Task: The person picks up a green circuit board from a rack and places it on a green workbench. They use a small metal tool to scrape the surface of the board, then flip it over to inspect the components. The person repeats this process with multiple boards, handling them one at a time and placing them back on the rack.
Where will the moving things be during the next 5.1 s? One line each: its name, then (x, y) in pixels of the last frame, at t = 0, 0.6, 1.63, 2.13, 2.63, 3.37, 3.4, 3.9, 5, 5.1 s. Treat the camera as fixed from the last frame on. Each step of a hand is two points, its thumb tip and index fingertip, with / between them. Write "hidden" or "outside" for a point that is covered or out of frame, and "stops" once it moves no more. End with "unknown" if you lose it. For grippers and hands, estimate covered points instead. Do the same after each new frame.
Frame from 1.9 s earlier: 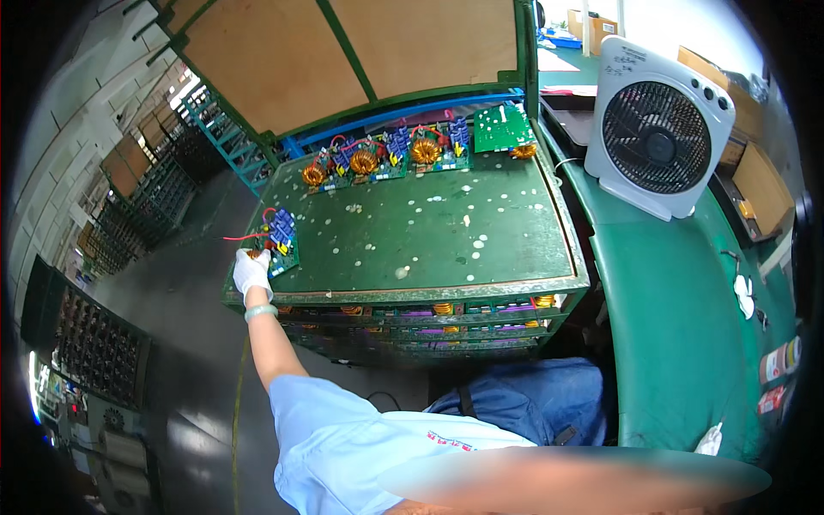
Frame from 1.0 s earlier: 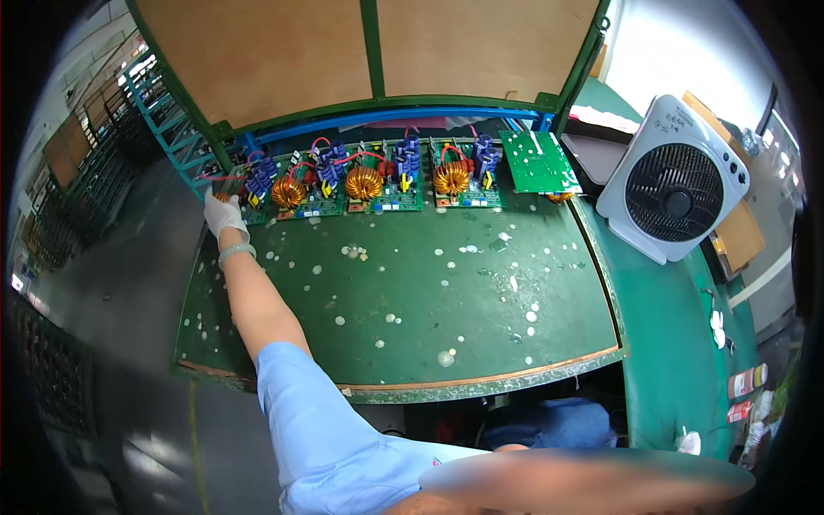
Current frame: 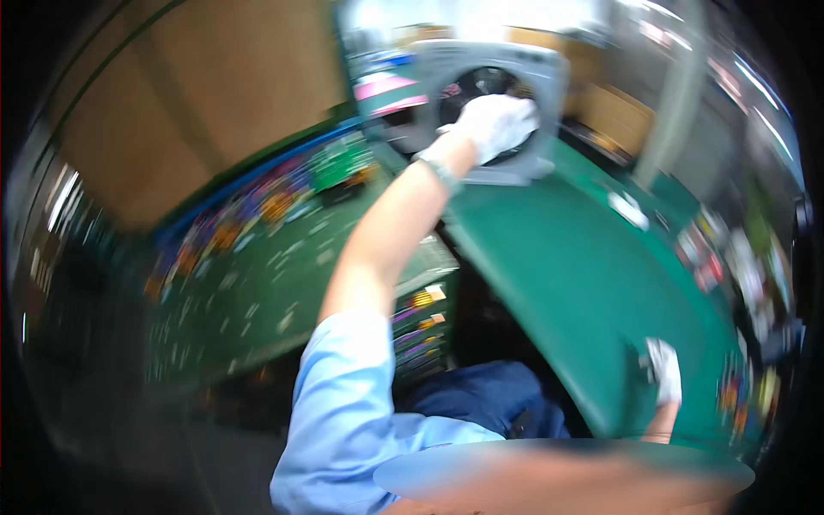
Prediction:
green circuit board with copper coil and blue capacitors: hidden (724, 390) (641, 320) (616, 317) (616, 318) (617, 317) (617, 317) (618, 315) (629, 308) (628, 310)
small flat metal scraper blade: hidden (712, 422) (625, 334) (679, 352) (673, 349) (670, 349) (670, 349) (670, 346) (663, 352) (661, 355)
left hand: (532, 132)/(526, 125) (624, 316)/(620, 311) (621, 281)/(618, 284) (621, 294)/(617, 300) (627, 292)/(639, 274) (625, 299)/(641, 294) (625, 300)/(641, 295) (625, 298)/(637, 297) (616, 303)/(615, 308) (613, 306)/(615, 311)
right hand: (650, 343)/(645, 346) (706, 420)/(709, 419) (621, 340)/(641, 328) (663, 347)/(663, 339) (657, 340)/(654, 335) (656, 340)/(653, 336) (656, 340)/(653, 335) (655, 338)/(652, 332) (650, 355)/(642, 356) (647, 357)/(640, 359)

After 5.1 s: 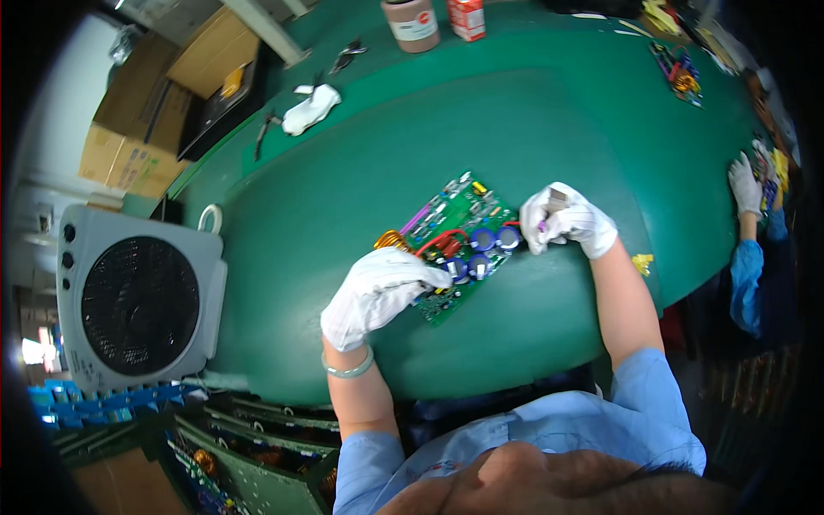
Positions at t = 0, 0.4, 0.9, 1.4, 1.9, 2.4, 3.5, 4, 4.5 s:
green circuit board with copper coil and blue capacitors: (449, 247) (449, 249) (451, 249) (460, 256) (504, 318) (503, 326) stops
small flat metal scraper blade: (556, 202) (558, 186) (558, 148) (566, 146) (476, 252) (478, 243) (492, 246) (512, 243) (513, 234)
left hand: (429, 292)/(439, 280) (405, 272)/(421, 264) (432, 280)/(396, 222) (430, 265)/(407, 232) (477, 310)/(465, 250) (477, 314)/(465, 237) (464, 311)/(451, 266) stops
right hand: (545, 238)/(539, 241) (541, 212)/(526, 210) (530, 160)/(512, 163) (533, 160)/(518, 162) (489, 287)/(511, 258) (480, 276)/(505, 251) (508, 266)/(524, 253) (527, 273)/(538, 253) (526, 260)/(549, 240)

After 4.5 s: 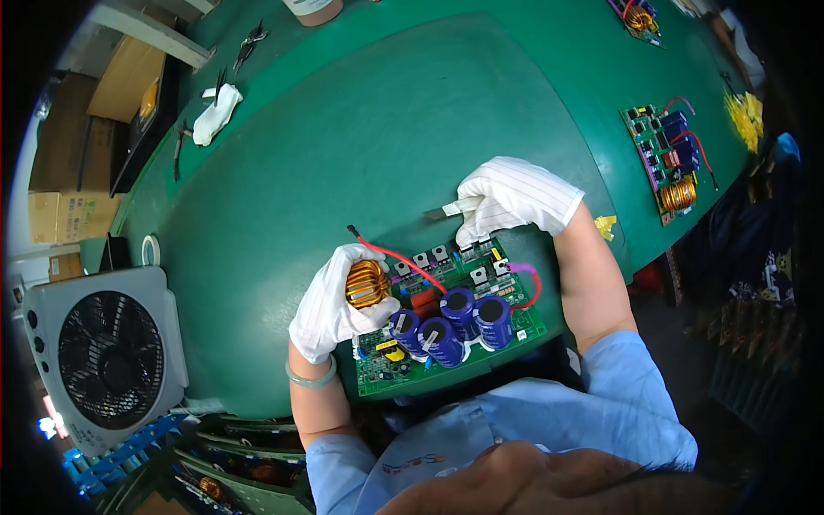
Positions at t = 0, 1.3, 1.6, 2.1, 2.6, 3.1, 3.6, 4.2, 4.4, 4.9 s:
green circuit board with copper coil and blue capacitors: (442, 315) (446, 315) (444, 316) (443, 315) (442, 313) (441, 317) (418, 309) (416, 301) (415, 301) (422, 300)
small flat metal scraper blade: (445, 211) (444, 219) (442, 222) (402, 227) (424, 219) (437, 257) (413, 253) (428, 232) (433, 225) (446, 207)
left hand: (394, 306)/(374, 261) (401, 308)/(380, 263) (401, 308)/(379, 265) (409, 304)/(382, 259) (404, 303)/(380, 258) (396, 303)/(376, 261) (376, 292)/(357, 254) (382, 290)/(364, 251) stops
right hand: (464, 240)/(489, 211) (460, 245)/(487, 216) (457, 248)/(485, 218) (413, 255)/(447, 219) (438, 238)/(464, 219) (451, 282)/(464, 258) (440, 280)/(454, 254) (467, 252)/(496, 213) (477, 248)/(484, 222) (467, 241)/(477, 227)

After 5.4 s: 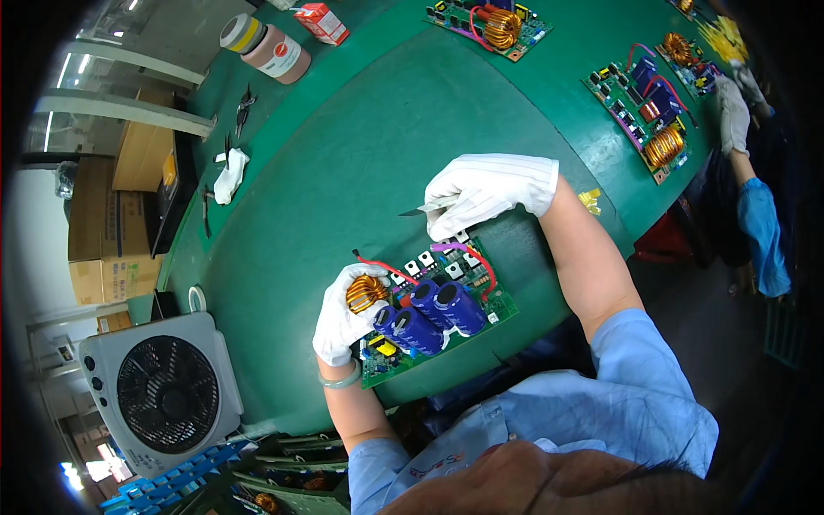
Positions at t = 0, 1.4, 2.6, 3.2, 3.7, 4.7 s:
green circuit board with copper coil and blue capacitors: (427, 305) (335, 233) (396, 235) (398, 235) (411, 265) (417, 267)
small flat metal scraper blade: (420, 210) (433, 127) hidden hidden hidden hidden
left hand: (391, 305)/(378, 274) (346, 258)/(311, 259) (404, 259)/(335, 210) (396, 250)/(340, 210) (367, 275)/(336, 225) (345, 257)/(331, 223)
right hand: (436, 241)/(444, 230) (412, 155)/(426, 152) (434, 232)/(413, 191) (448, 241)/(410, 199) (450, 254)/(416, 198) (467, 263)/(429, 207)

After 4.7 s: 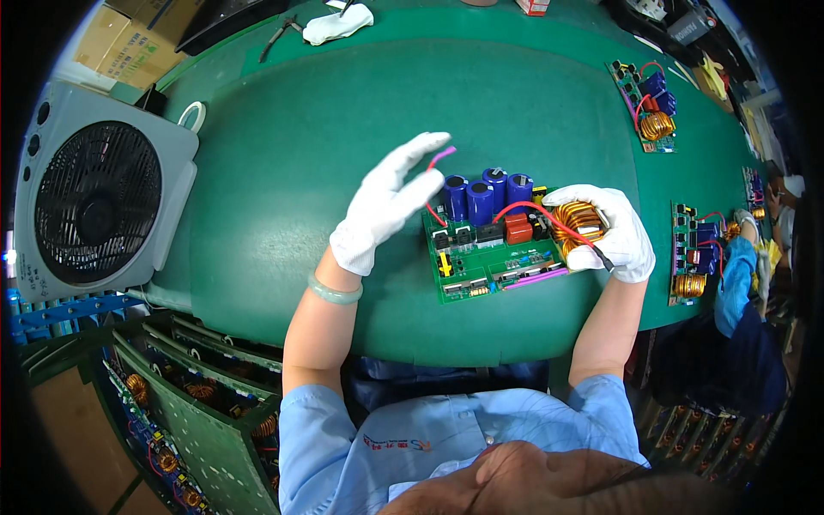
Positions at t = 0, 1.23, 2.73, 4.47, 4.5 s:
green circuit board with copper coil and blue capacitors: (507, 239) (507, 244) (510, 237) (521, 233) (523, 233)
left hand: (435, 179)/(438, 140) (431, 197)/(434, 217) (478, 261)/(472, 166) (426, 132)/(411, 90) (390, 101)/(379, 77)

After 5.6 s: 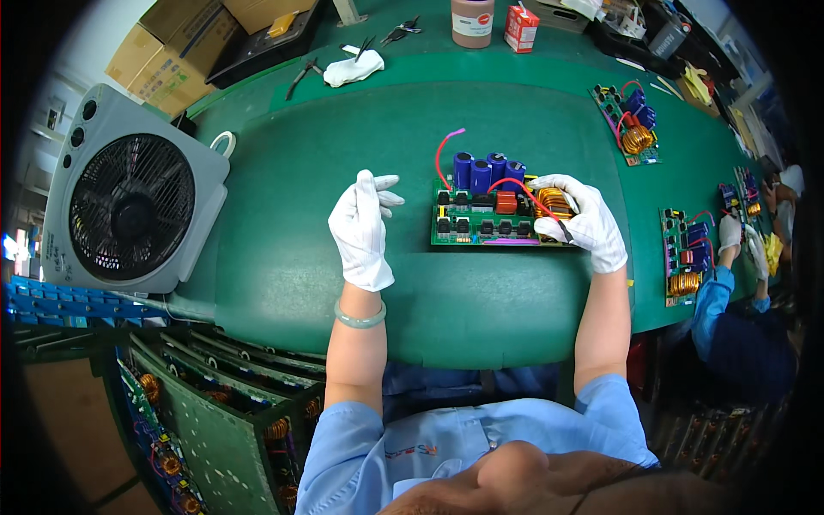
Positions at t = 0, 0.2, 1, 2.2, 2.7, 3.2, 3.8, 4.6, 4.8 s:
green circuit board with copper coil and blue capacitors: (500, 210) (504, 210) (468, 197) (428, 177) (446, 172) (450, 172) (434, 164) (455, 171) (456, 171)
small flat metal scraper blade: hidden hidden hidden (521, 171) (565, 169) (588, 184) (577, 167) (471, 236) (471, 235)
left hand: (363, 173)/(391, 183) (360, 173)/(387, 181) (444, 209)/(443, 211) (405, 181)/(390, 162) (385, 182)/(423, 168) (391, 181)/(432, 171) (392, 172)/(425, 152) (411, 197)/(436, 188) (415, 195)/(438, 186)
right hand: (533, 229)/(538, 186) (537, 226)/(542, 183) (498, 240)/(484, 210) (520, 187)/(514, 181) (542, 174)/(524, 168) (559, 184)/(541, 170) (577, 173)/(552, 165) (477, 250)/(488, 244) (478, 247)/(488, 244)

